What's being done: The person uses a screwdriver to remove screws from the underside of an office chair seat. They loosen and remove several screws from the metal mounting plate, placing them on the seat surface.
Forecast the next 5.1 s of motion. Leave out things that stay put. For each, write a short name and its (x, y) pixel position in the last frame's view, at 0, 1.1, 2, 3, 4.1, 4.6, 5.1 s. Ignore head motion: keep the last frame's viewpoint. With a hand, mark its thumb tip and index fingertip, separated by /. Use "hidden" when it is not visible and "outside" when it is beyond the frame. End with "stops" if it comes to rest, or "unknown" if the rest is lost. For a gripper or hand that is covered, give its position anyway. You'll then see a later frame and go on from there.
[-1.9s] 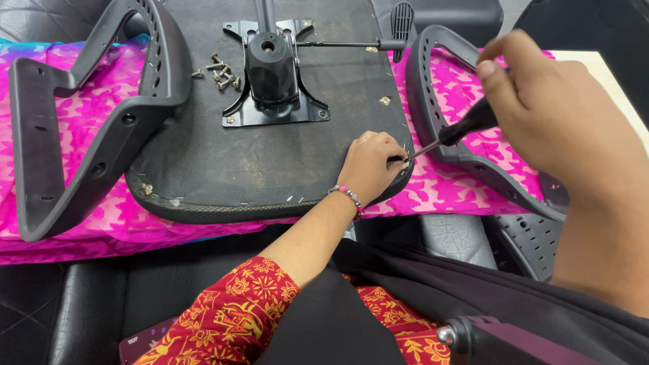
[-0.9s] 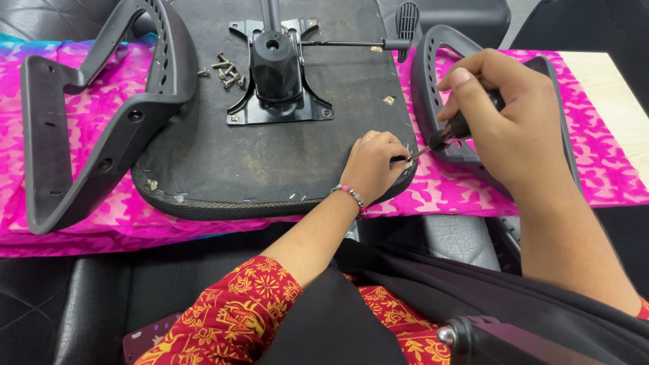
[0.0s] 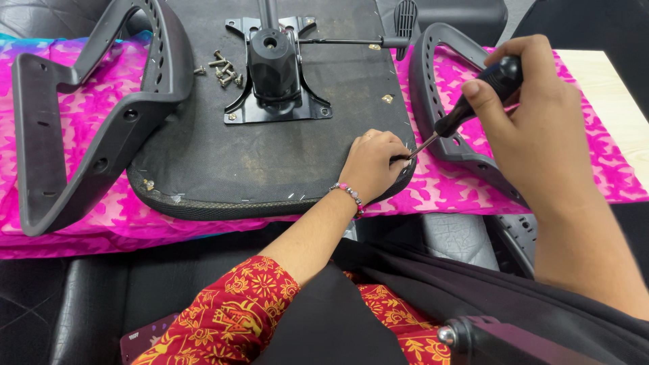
black-handled screwdriver: (464, 107) (405, 124) (394, 130) (403, 134) (377, 111) stops
left hand: (407, 162)/(407, 157) (410, 163)/(407, 160) (409, 165)/(404, 126) (396, 146)/(405, 129) (404, 162)/(415, 152) (405, 161)/(409, 156) (406, 159)/(407, 156)
right hand: (464, 80)/(498, 64) (452, 123)/(438, 121) (419, 157)/(425, 148) (409, 164)/(406, 155) (419, 151)/(442, 135) (417, 131)/(432, 122) (397, 109)/(416, 96)

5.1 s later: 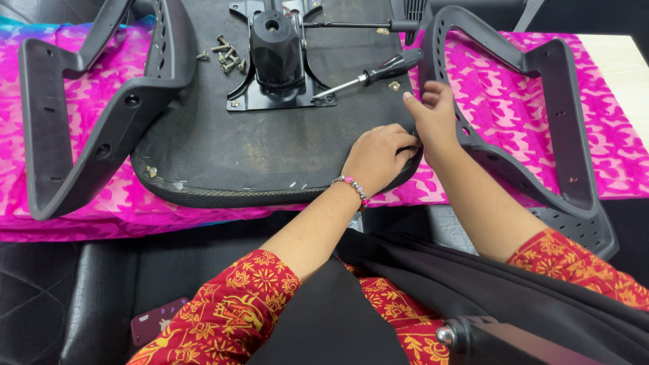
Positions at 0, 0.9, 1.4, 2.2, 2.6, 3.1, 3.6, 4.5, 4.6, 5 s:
black-handled screwdriver: (379, 72) (398, 72) (484, 26) (491, 80) (482, 78) (483, 73) (497, 62) (456, 78) (463, 75) (473, 72)
right hand: (407, 97)/(427, 83) (412, 81)/(427, 52) (502, 18)/outside (476, 71)/(522, 40) (458, 77)/(504, 39) (457, 69)/(508, 36) (482, 57)/(524, 31) (473, 74)/(463, 58) (494, 69)/(461, 63) (534, 58)/(462, 64)

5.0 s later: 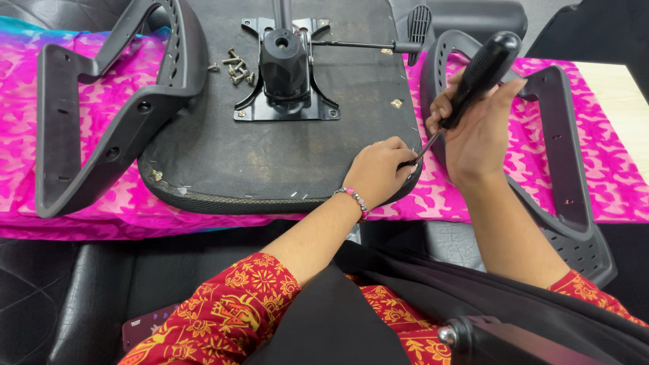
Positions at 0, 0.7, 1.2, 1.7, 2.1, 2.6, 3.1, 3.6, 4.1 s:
black-handled screwdriver: (469, 91) (456, 95) (456, 93) (449, 88) (451, 85) (477, 95) (493, 97) (425, 110) (371, 130)
right hand: (525, 80)/(459, 84) (510, 86)/(440, 96) (505, 79)/(436, 116) (467, 90)/(426, 98) (445, 102)/(433, 105) (446, 106)/(444, 110) (445, 119)/(441, 126) (427, 141)/(435, 155) (405, 139)/(400, 130)

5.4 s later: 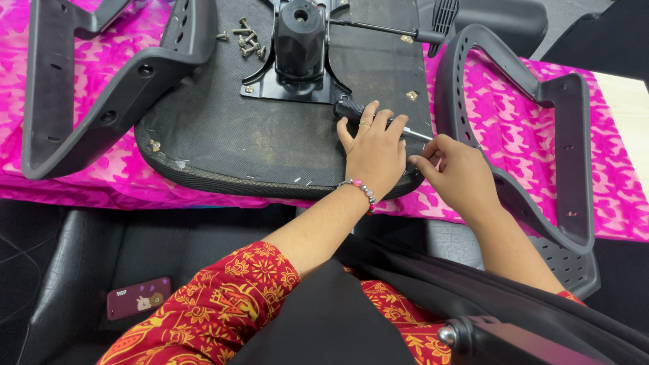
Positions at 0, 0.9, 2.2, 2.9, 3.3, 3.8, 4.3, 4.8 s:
black-handled screwdriver: (391, 124) (396, 128) (393, 125) (384, 124) (383, 122) (436, 95) (500, 99) (540, 128)
left hand: (401, 144)/(404, 120) (401, 141)/(403, 108) (410, 150)/(407, 124) (432, 168)/(435, 155) (427, 157)/(430, 152) (427, 157)/(431, 154) (436, 166)/(420, 155) (433, 163)/(432, 155)
right hand: (416, 163)/(429, 157) (413, 161)/(423, 150) (417, 165)/(424, 154) (437, 135)/(427, 122) (435, 142)/(428, 135) (447, 137)/(445, 135) (465, 128)/(462, 138) (471, 116)/(460, 124)

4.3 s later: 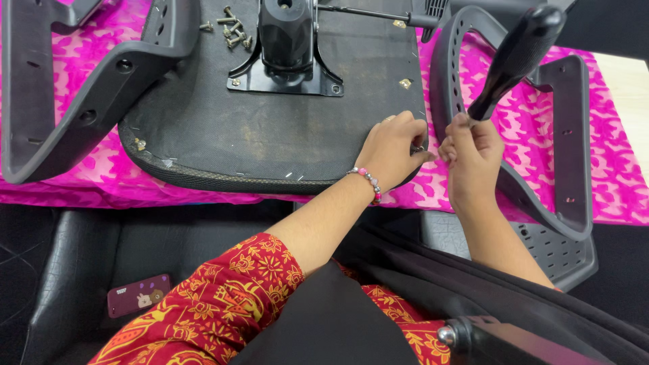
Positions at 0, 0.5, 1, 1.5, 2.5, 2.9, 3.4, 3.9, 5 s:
black-handled screwdriver: (497, 86) (538, 116) (513, 103) (511, 102) (492, 91) (501, 95) (478, 83) (490, 88) (487, 78)
left hand: (432, 157)/(415, 146) (428, 154)/(427, 146) (431, 153)/(425, 146) (433, 152)/(425, 145) (427, 154)/(426, 142) (426, 157)/(422, 145) (422, 156)/(430, 140) (426, 160)/(422, 146) (424, 158)/(425, 148)
right hand: (461, 118)/(458, 128) (467, 106)/(456, 114) (448, 124)/(449, 127) (442, 122)/(442, 126) (441, 124)/(461, 96) (462, 103)/(485, 84) (458, 106)/(459, 85) (500, 98)/(468, 100) (508, 82)/(462, 91)

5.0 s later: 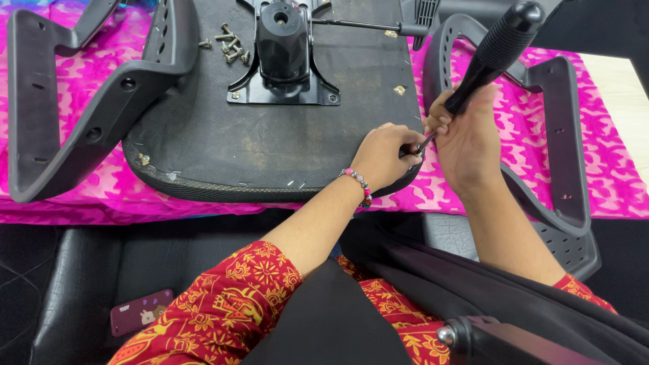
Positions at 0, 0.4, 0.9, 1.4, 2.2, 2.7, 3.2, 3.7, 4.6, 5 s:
black-handled screwdriver: (475, 80) (482, 82) (518, 98) (442, 140) (424, 148) (425, 149) (424, 148) (427, 147) (428, 146) (433, 144)
left hand: (420, 159)/(420, 149) (421, 162)/(415, 152) (425, 159)/(423, 148) (428, 160)/(415, 148) (417, 156)/(417, 133) (416, 155)/(414, 134) (418, 159)/(417, 140) (414, 156)/(413, 146) (418, 155)/(415, 141) (420, 156)/(421, 136)
right hand: (495, 82)/(452, 93) (509, 90)/(451, 97) (473, 93)/(478, 111) (428, 149)/(435, 147) (419, 158)/(426, 147) (417, 159)/(426, 144) (422, 160)/(425, 146) (417, 156)/(429, 153) (419, 157)/(428, 150) (424, 156)/(427, 147)

